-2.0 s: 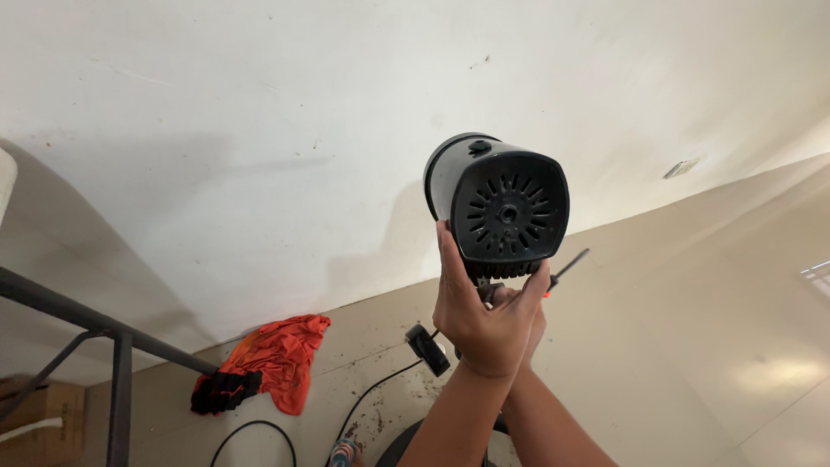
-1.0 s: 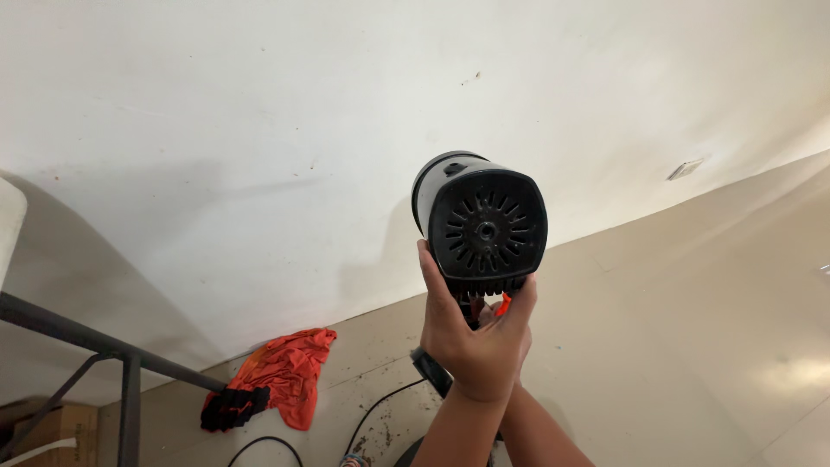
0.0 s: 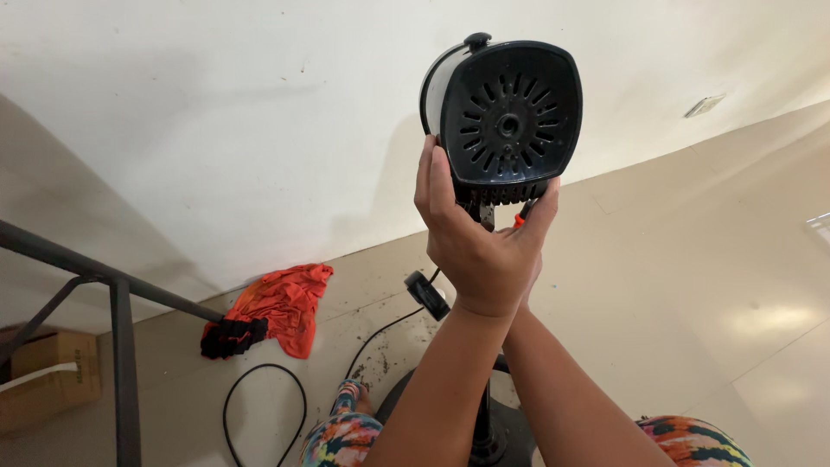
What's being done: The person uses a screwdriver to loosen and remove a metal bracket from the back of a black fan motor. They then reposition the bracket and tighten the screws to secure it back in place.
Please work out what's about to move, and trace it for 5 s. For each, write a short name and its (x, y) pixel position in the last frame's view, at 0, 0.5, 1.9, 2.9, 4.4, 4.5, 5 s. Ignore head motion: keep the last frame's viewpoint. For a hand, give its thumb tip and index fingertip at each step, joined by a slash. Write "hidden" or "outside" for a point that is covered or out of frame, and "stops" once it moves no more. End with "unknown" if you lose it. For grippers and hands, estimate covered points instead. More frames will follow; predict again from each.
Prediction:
orange-handled screwdriver: (523, 217) hidden (516, 229) (519, 226) (518, 227) (518, 225) (615, 248)
left hand: (557, 179)/(441, 154) (555, 183)/(426, 135) (554, 191)/(453, 160) (560, 194)/(433, 161) (561, 189)/(436, 150) stops
right hand: (481, 237)/(480, 236) (487, 233)/(484, 232) (482, 242)/(486, 239) (473, 246)/(490, 242) (476, 247)/(488, 244) (477, 246)/(488, 242) (559, 237)/(571, 246)

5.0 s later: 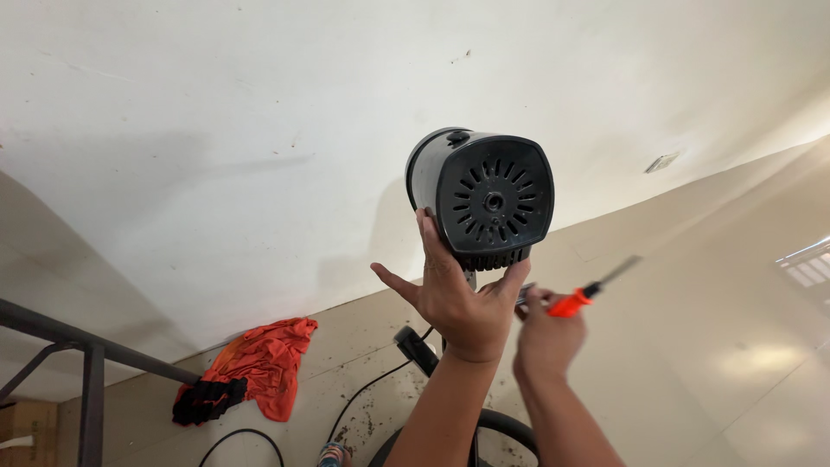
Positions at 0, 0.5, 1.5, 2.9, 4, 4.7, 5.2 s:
orange-handled screwdriver: (581, 297) (720, 243) (574, 193) (571, 165) (589, 169) (570, 169) (568, 168)
silver metal bracket with screw: (525, 296) (570, 232) (501, 206) (497, 200) (511, 201) (498, 205) (504, 201)
left hand: (528, 251)/(417, 222) (527, 250)/(421, 223) (527, 250)/(424, 219) (529, 258)/(408, 223) (486, 254)/(451, 211) (486, 259)/(429, 203) (492, 246)/(417, 217)
right hand: (532, 287)/(543, 295) (586, 221)/(629, 239) (506, 192)/(536, 220) (499, 192)/(559, 221) (512, 193)/(572, 226) (500, 195)/(550, 221) (508, 193)/(539, 210)

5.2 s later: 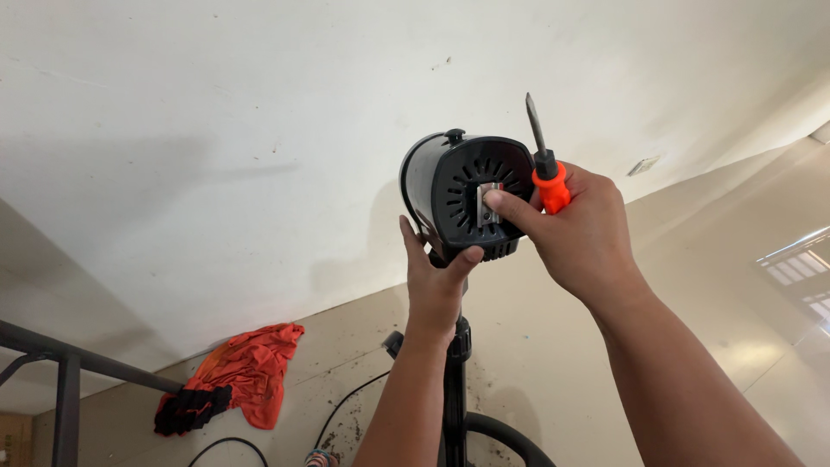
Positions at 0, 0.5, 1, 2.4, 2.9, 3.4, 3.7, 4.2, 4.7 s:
orange-handled screwdriver: (549, 174) (539, 168) (538, 159) (604, 254) (580, 246) (584, 237) (573, 231) (567, 208) (572, 198)
left hand: (478, 248)/(405, 222) (480, 245)/(409, 220) (487, 245)/(408, 220) (487, 247)/(409, 218) (488, 245)/(409, 218) (490, 246)/(410, 218) (493, 244)/(411, 219) (496, 244)/(416, 215) (502, 243)/(417, 214)
right hand: (493, 198)/(522, 214) (489, 191)/(518, 180) (492, 191)/(524, 198) (630, 291)/(660, 267) (608, 282)/(628, 256) (620, 271)/(621, 249) (622, 267)/(601, 242) (602, 244)/(630, 218) (653, 203)/(637, 189)

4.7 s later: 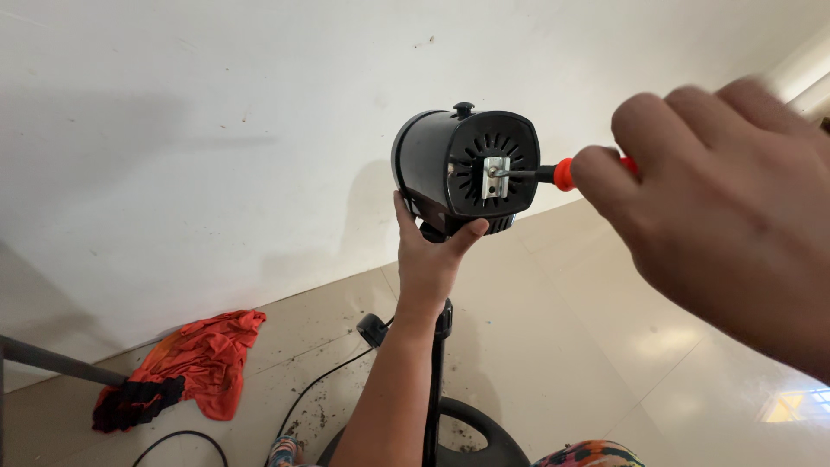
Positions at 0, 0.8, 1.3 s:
right hand: (641, 179)/(628, 166) (619, 197)/(635, 183) (635, 196)/(623, 172)

